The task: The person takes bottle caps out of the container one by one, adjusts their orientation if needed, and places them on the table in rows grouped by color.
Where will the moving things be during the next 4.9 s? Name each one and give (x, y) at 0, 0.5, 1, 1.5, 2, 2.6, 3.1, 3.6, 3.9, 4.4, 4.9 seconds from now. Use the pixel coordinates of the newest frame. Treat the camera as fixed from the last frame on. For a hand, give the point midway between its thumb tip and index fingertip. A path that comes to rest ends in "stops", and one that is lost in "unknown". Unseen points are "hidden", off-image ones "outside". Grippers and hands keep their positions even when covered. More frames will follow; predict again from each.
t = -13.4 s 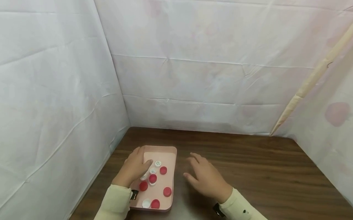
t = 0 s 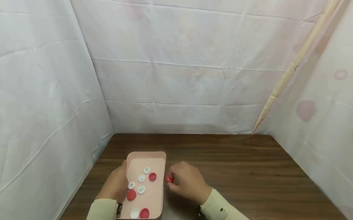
red bottle cap: (170, 178) (181, 174) (186, 172) (190, 174) stops
right hand: (169, 184) (178, 178) (184, 177) (189, 177) stops

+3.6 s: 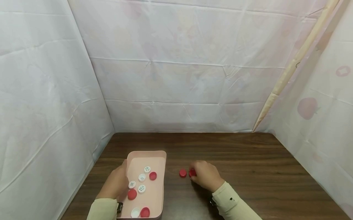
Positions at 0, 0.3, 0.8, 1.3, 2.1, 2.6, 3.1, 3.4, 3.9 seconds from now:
right hand: (191, 178) (191, 177) (191, 178) (191, 178) (192, 177) (190, 175) (183, 171) (176, 172) unknown

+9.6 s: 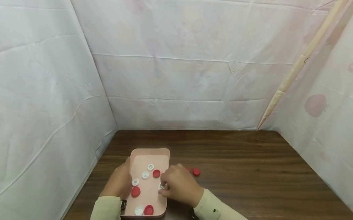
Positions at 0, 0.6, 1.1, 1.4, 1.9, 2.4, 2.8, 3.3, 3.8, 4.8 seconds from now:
white printed bottle cap: (163, 186) (172, 183) (178, 181) (184, 180) (187, 180) (187, 181) stops
right hand: (161, 191) (169, 187) (176, 184) (183, 184) (186, 184) (185, 187) stops

